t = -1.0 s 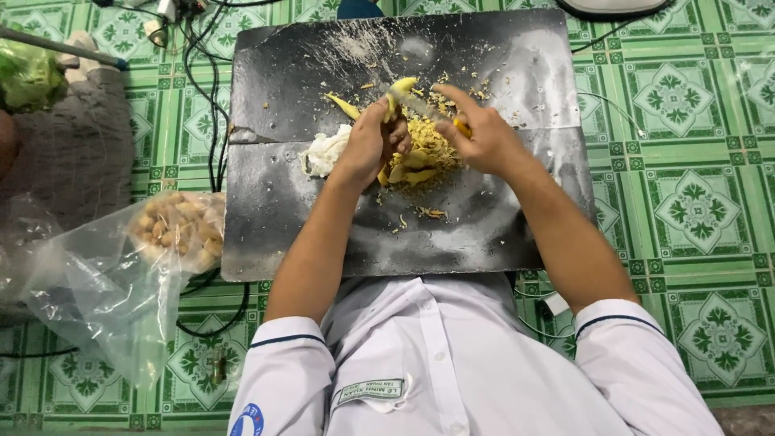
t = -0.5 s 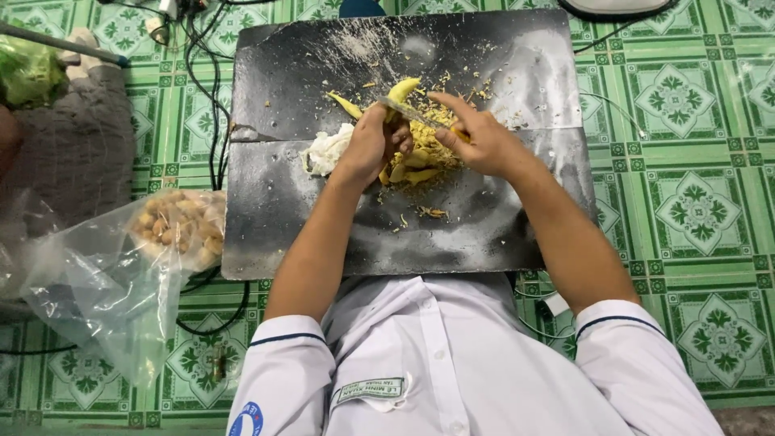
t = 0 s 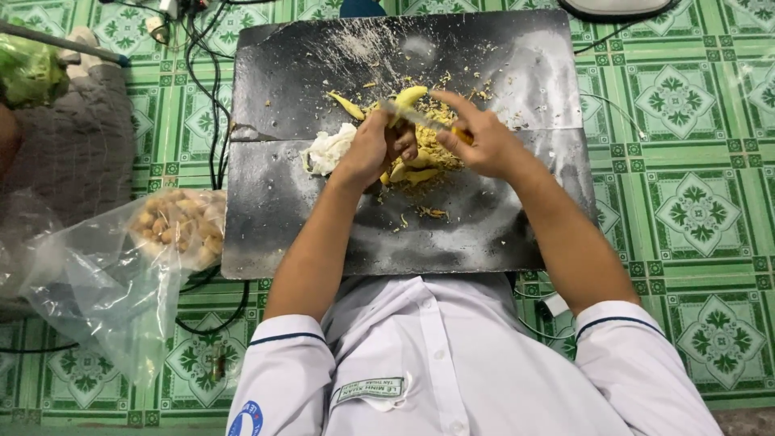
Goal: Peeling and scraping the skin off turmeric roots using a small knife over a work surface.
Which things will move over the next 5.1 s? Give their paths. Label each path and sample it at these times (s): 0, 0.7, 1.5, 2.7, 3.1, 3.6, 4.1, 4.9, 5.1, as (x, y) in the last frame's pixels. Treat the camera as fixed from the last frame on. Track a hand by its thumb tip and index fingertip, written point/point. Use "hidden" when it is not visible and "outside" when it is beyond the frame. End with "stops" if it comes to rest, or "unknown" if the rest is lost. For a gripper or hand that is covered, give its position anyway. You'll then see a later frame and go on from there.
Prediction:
small knife with yellow handle: (427, 121) (424, 126) (428, 125) (433, 115) (432, 115) (429, 117) (429, 117) (434, 103) (431, 105)
left hand: (393, 108)/(398, 126) (384, 105)/(391, 142) (378, 97)/(376, 146) (378, 108)/(381, 131) (389, 109)/(386, 130) (389, 112)/(383, 134) (384, 112)/(385, 133) (391, 102)/(395, 124) (395, 103)/(399, 119)
right hand: (432, 133)/(427, 94) (434, 139)/(431, 89) (433, 138)/(436, 92) (435, 133)/(442, 85) (435, 132)/(443, 85) (434, 134)/(444, 85) (434, 131)/(437, 88) (440, 121)/(444, 79) (439, 121)/(447, 77)

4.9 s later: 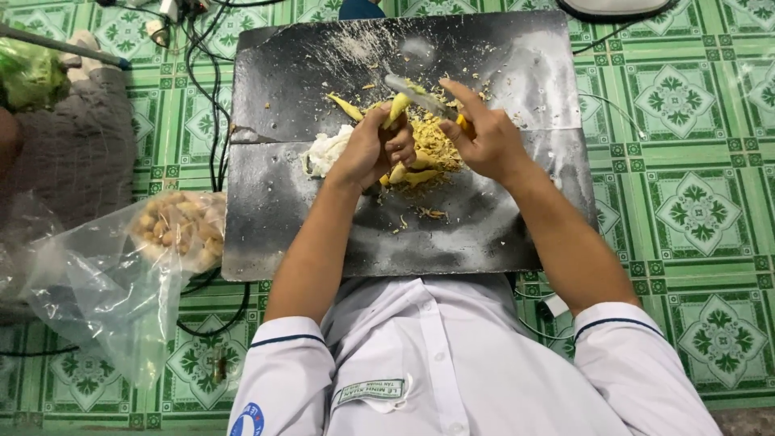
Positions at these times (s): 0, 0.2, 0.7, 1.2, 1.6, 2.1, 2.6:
small knife with yellow handle: (434, 104) (430, 106) (424, 116) (437, 95) (446, 86) (449, 93) (439, 103)
curved peeled turmeric root: (400, 104) (400, 105) (407, 98) (409, 99) (409, 99) (421, 104) (421, 107)
left hand: (391, 103)/(395, 125) (395, 104)/(398, 120) (406, 111)/(417, 117) (409, 109)/(419, 116) (408, 109)/(418, 119) (421, 119)/(421, 124) (420, 115)/(411, 120)
right hand: (439, 122)/(443, 80) (438, 122)/(446, 79) (432, 131)/(434, 90) (445, 112)/(451, 72) (452, 104)/(462, 65) (452, 109)/(469, 63) (447, 122)/(454, 75)

